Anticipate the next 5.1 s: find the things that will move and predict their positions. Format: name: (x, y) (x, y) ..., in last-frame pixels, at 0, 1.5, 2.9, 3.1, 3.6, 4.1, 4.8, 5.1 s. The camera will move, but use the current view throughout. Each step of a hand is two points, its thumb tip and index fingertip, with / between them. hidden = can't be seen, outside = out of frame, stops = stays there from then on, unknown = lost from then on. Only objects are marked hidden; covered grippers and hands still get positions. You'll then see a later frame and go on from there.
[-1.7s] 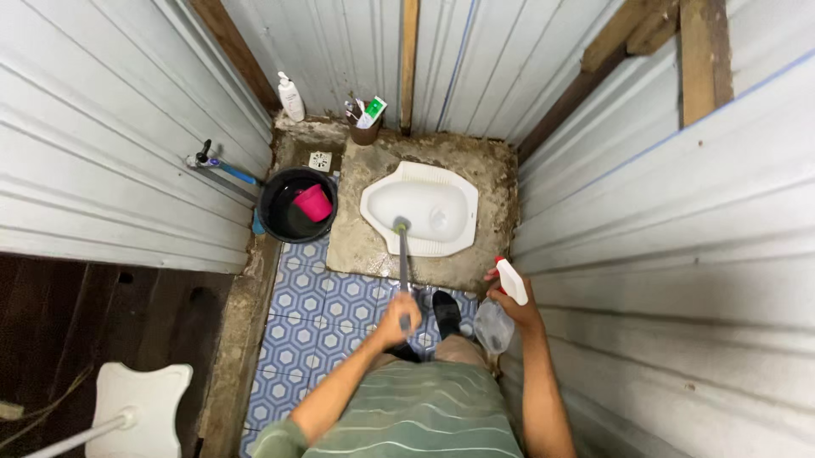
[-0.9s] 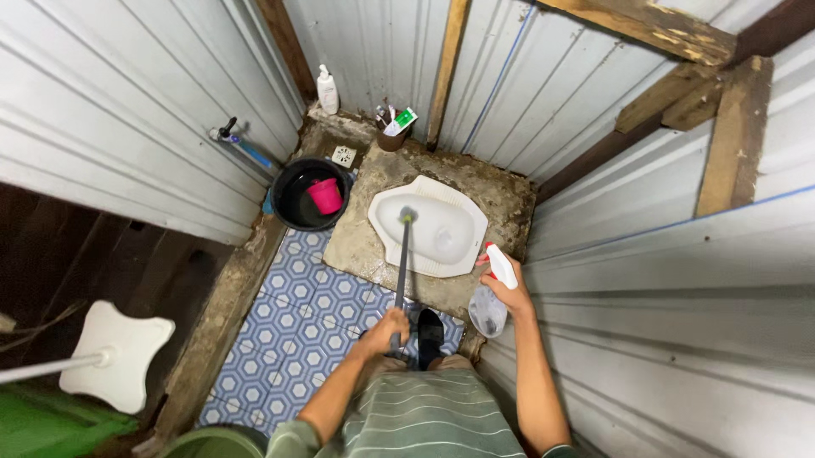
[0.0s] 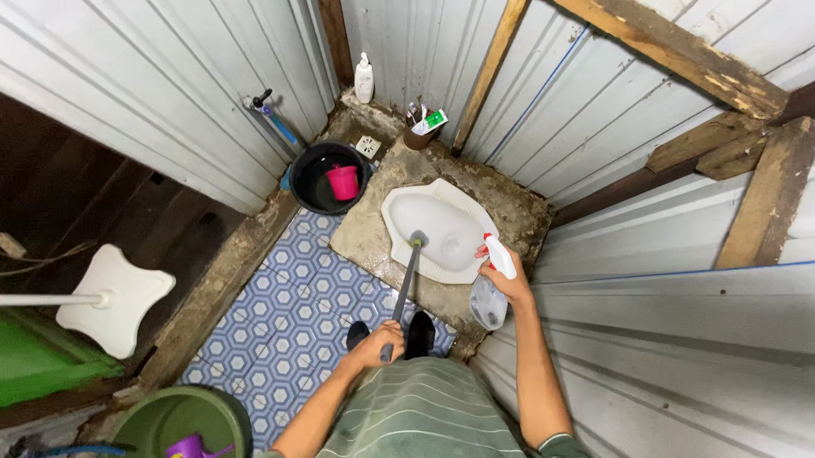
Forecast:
grey long-handled toilet brush: (405, 288) (432, 286) (453, 269) (436, 268) (407, 256) (407, 270) stops
clear spray bottle with white and red trigger: (492, 288) (499, 292) (516, 332) (513, 333) (498, 337) (487, 349) (483, 354) (483, 356)
left hand: (402, 352)/(390, 351) (432, 333)/(425, 329) (450, 291)/(442, 290) (430, 285)/(420, 287) (406, 290)/(394, 290) (401, 317)/(392, 315) (394, 337)/(395, 335) (392, 341)/(393, 336)
right hand: (481, 270)/(479, 249) (490, 273)/(490, 253) (508, 313)/(518, 286) (507, 314)/(515, 290) (493, 319)/(503, 291) (484, 329)/(496, 300) (477, 335)/(486, 311) (478, 337)/(487, 313)

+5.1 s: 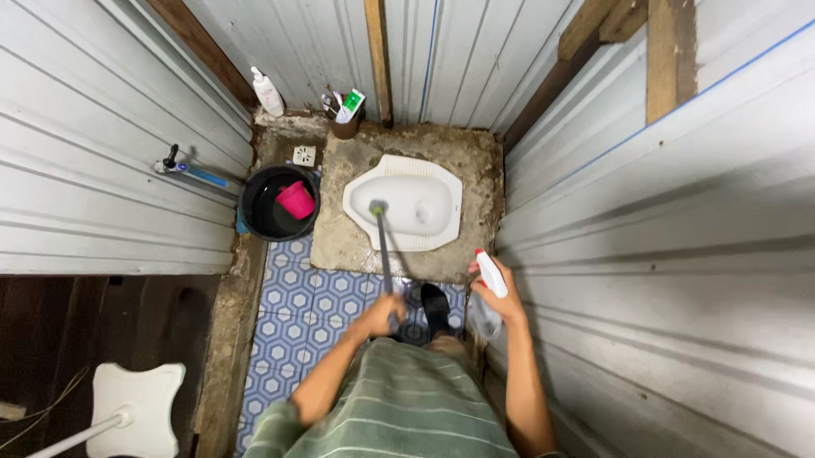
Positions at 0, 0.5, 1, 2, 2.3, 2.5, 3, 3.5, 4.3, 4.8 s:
grey long-handled toilet brush: (386, 260) (396, 244) (410, 245) (403, 252) (389, 268) (394, 252) (409, 254) (403, 250) (408, 271) (410, 262)
clear spray bottle with white and red trigger: (486, 299) (489, 302) (490, 300) (488, 300) (488, 299) (492, 299) (491, 296) (498, 292) stops
left hand: (401, 323)/(401, 318) (409, 308)/(411, 304) (418, 307)/(413, 303) (409, 312)/(411, 309) (400, 332)/(400, 328) (400, 322)/(403, 320) (413, 309)/(410, 303) (422, 306)/(420, 305) (414, 331)/(407, 326) (426, 311)/(422, 308)

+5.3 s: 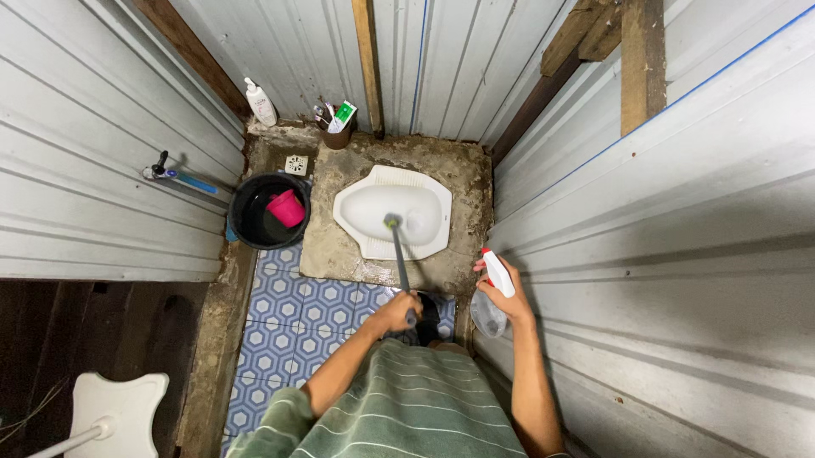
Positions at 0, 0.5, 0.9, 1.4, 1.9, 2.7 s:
grey long-handled toilet brush: (401, 263) (399, 268) (406, 247) (418, 263) (412, 259) (376, 262)
clear spray bottle with white and red trigger: (492, 298) (492, 297) (495, 299) (495, 295) (494, 295) (467, 287)
left hand: (417, 318)/(416, 314) (415, 324)/(414, 321) (418, 304)/(412, 302) (422, 319)/(411, 316) (415, 291)/(399, 291) (409, 297)/(401, 299)
right hand: (479, 284)/(477, 261) (481, 285)/(480, 258) (484, 286)/(482, 263) (483, 281)/(482, 259) (481, 282)/(479, 259) (455, 275)/(449, 254)

